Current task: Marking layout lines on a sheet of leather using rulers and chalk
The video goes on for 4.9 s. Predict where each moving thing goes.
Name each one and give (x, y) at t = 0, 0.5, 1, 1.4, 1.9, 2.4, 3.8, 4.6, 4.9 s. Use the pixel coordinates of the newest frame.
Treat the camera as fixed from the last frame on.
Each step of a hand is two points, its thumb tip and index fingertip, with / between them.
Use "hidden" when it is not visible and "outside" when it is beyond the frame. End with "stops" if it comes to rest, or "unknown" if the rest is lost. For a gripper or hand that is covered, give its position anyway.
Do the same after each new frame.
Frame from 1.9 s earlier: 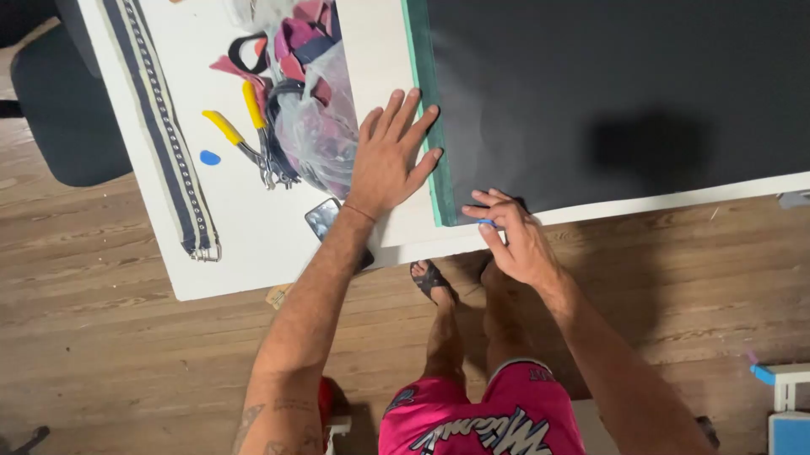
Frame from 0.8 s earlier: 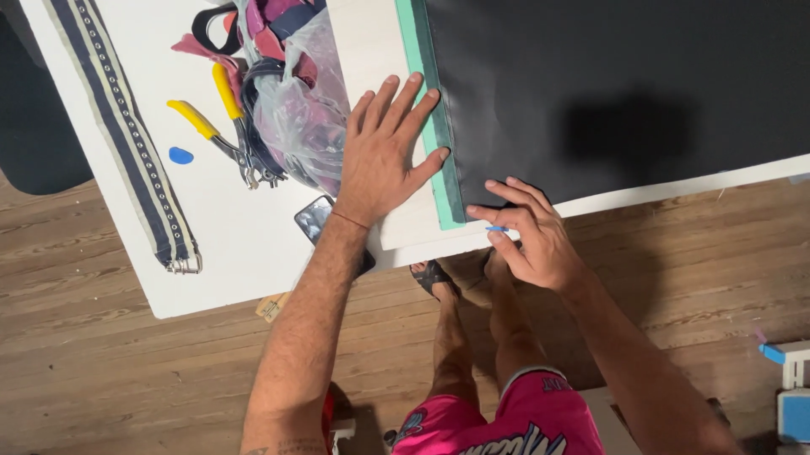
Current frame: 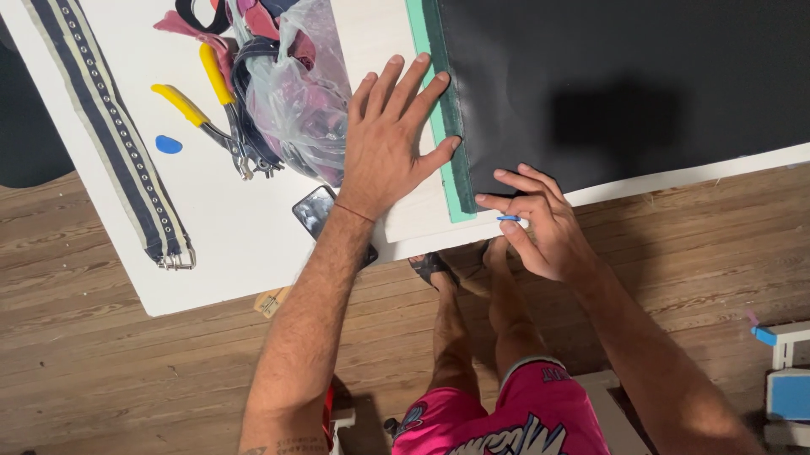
green straight ruler: (438, 86) (430, 63) (437, 82) (441, 75) (435, 71) (432, 66) (432, 77) (579, 23) (576, 42)
blue tailor's chalk: (509, 219) (512, 205) outside outside outside outside outside outside outside
left hand: (460, 137)/(445, 75) (460, 142)/(446, 77) (464, 152)/(451, 86) (466, 144)/(451, 81) (462, 138)/(451, 81) (461, 137)/(450, 80) (461, 145)/(449, 83) (601, 124)/(589, 39) (596, 124)/(585, 43)
right hand: (506, 218)/(503, 212) (500, 210)/(508, 203) outside outside outside outside outside outside outside

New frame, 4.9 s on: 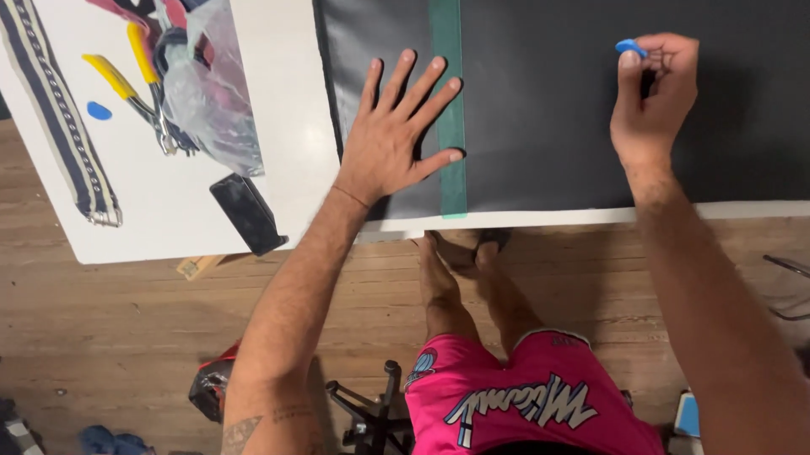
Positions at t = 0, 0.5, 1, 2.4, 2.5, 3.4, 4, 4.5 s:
green straight ruler: (449, 78) (449, 81) (449, 78) (445, 73) (443, 73) (449, 74) (538, 70) (588, 71)
blue tailor's chalk: (630, 48) (630, 48) (628, 47) outside outside outside (781, 29) (790, 24)
left hand: (464, 156)/(459, 81) (464, 158)/(460, 80) (466, 163)/(459, 80) (463, 169)/(456, 86) (462, 168)/(456, 84) (466, 170)/(460, 85) (551, 170)/(550, 87) (594, 162)/(598, 81)
right hand: (634, 51)/(640, 47) (633, 52)/(640, 45) (631, 54)/(638, 46) outside outside outside (785, 35)/(784, 26) (793, 33)/(795, 23)

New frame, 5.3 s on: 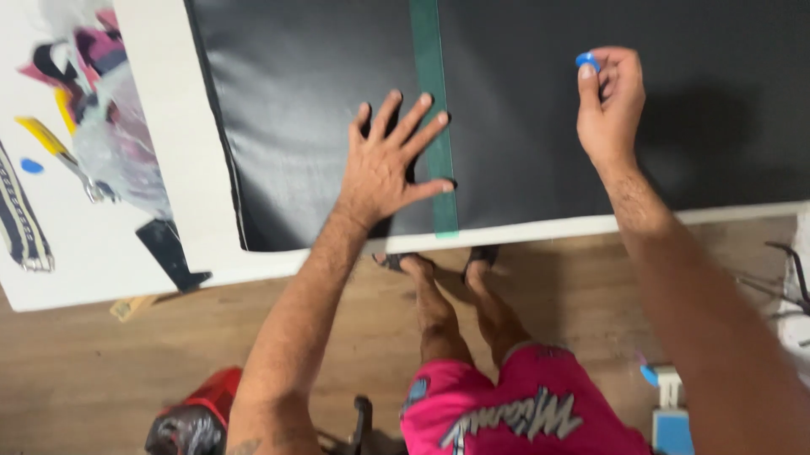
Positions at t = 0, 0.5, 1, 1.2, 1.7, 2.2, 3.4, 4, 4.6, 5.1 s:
green straight ruler: (434, 111) (430, 112) (427, 112) (427, 112) (434, 113) (565, 88) (579, 97) (575, 99) (630, 96) (723, 74)
blue tailor's chalk: (587, 62) outside outside outside (646, 50) (708, 90) outside outside outside outside
left hand: (455, 189)/(445, 114) (450, 192)/(441, 119) (447, 192)/(437, 118) (449, 192)/(438, 118) (454, 196)/(446, 124) (577, 173)/(578, 99) (590, 174)/(589, 100) (586, 176)/(590, 100) (638, 179)/(645, 103) (726, 161)/(736, 81)
right hand: (591, 67)/(592, 59) outside outside outside (647, 53)/(648, 43) (712, 95)/(705, 88) outside outside outside outside

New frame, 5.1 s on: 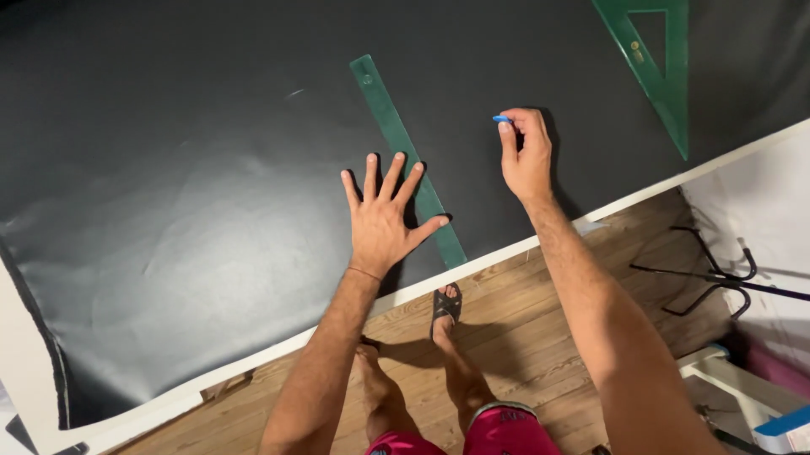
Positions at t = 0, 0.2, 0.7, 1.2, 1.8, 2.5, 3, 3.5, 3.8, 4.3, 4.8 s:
green straight ruler: (409, 162) (413, 163) (412, 161) (412, 160) (414, 159) (418, 166) (415, 168) (414, 165) (419, 167) (419, 168) (471, 137)
blue tailor's chalk: (502, 119) (501, 120) (502, 120) (499, 121) (496, 120) (389, 47) (386, 56) (423, 28) (581, 90) (654, 323) (707, 222)
left hand: (449, 221)/(421, 164) (451, 222)/(427, 166) (453, 222)/(425, 165) (454, 224)/(425, 165) (457, 228)/(429, 164) (455, 230)/(430, 165) (452, 229)/(427, 165) (453, 227)/(426, 164) (456, 232)/(431, 167) (452, 228)/(433, 173) (504, 204)/(485, 145)
right hand: (504, 120)/(505, 114) (504, 122)/(503, 115) (507, 124)/(502, 119) (504, 126)/(501, 120) (503, 124)/(500, 118) (393, 48)/(387, 43) (390, 55)/(385, 52) (431, 26)/(422, 27) (593, 87)/(586, 84) (655, 329)/(658, 318) (712, 226)/(706, 217)

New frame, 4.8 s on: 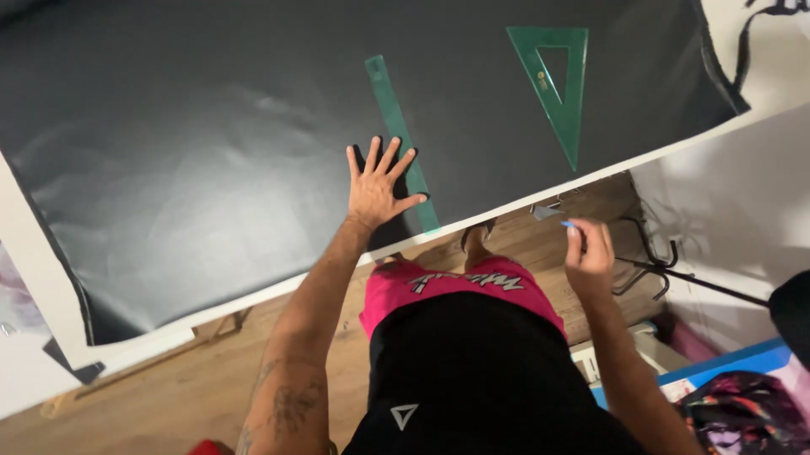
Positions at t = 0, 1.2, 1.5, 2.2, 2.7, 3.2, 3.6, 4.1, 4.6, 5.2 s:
green straight ruler: (402, 144) (416, 144) (416, 147) (414, 144) (418, 144) (487, 117) (493, 109) (493, 106) (491, 115) (490, 114)
blue tailor's chalk: (568, 224) (438, 55) (395, 50) (394, 52) (553, 45) (629, 101) (645, 80) (546, 46) (467, 20) (491, 14)
green triangular set square: (557, 73) (557, 73) (557, 73) (557, 73) (557, 73) (643, 51) (680, 37) (672, 39) stops
left hand: (426, 199)/(414, 151) (441, 198)/(427, 149) (439, 196)/(426, 148) (437, 194)/(424, 145) (440, 196)/(427, 145) (510, 172)/(498, 122) (520, 165)/(504, 116) (518, 164)/(504, 113) (513, 168)/(502, 115) (512, 167)/(501, 114)
right hand: (571, 227)/(569, 220) (441, 58)/(438, 52) (398, 50)/(394, 46) (397, 53)/(394, 49) (557, 48)/(558, 39) (632, 101)/(631, 96) (650, 83)/(645, 78) (554, 46)/(548, 45) (470, 20)/(467, 16) (496, 15)/(493, 12)

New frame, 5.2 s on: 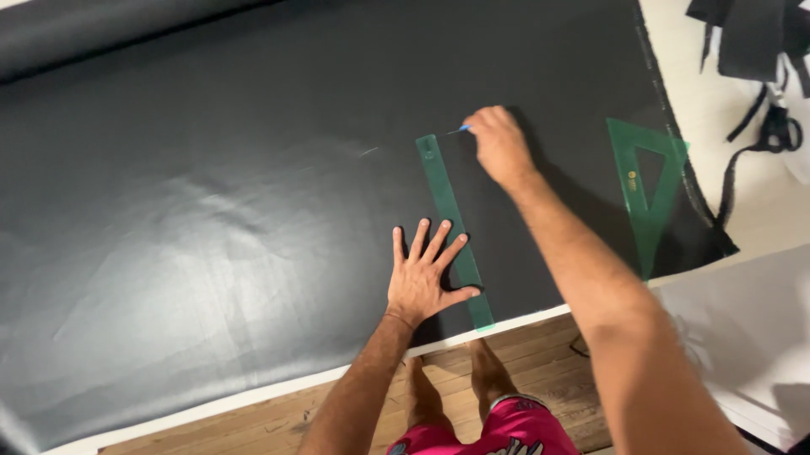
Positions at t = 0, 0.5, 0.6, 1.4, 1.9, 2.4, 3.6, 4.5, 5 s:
green straight ruler: (456, 234) (476, 230) (494, 219) (538, 205) (537, 214) (538, 210) (649, 172) (650, 173) (648, 179)
blue tailor's chalk: (464, 128) (634, 225) (644, 235) (684, 210) (516, 111) (514, 114) (729, 194) (720, 151) (621, 82)
green triangular set square: (648, 177) (661, 170) (658, 175) (723, 166) stops
left hand: (478, 294)/(467, 235) (502, 288)/(488, 231) (518, 283)/(505, 225) (581, 296)/(568, 238) (565, 266)/(552, 208) (562, 269)/(550, 211) (677, 235)/(660, 179) stops
right hand: (470, 129)/(467, 126) (631, 225)/(631, 219) (647, 236)/(645, 222) (638, 200)/(637, 197) (533, 110)/(531, 107) (518, 116)/(515, 113) (728, 195)/(729, 186) (722, 152)/(720, 144) (625, 79)/(622, 75)

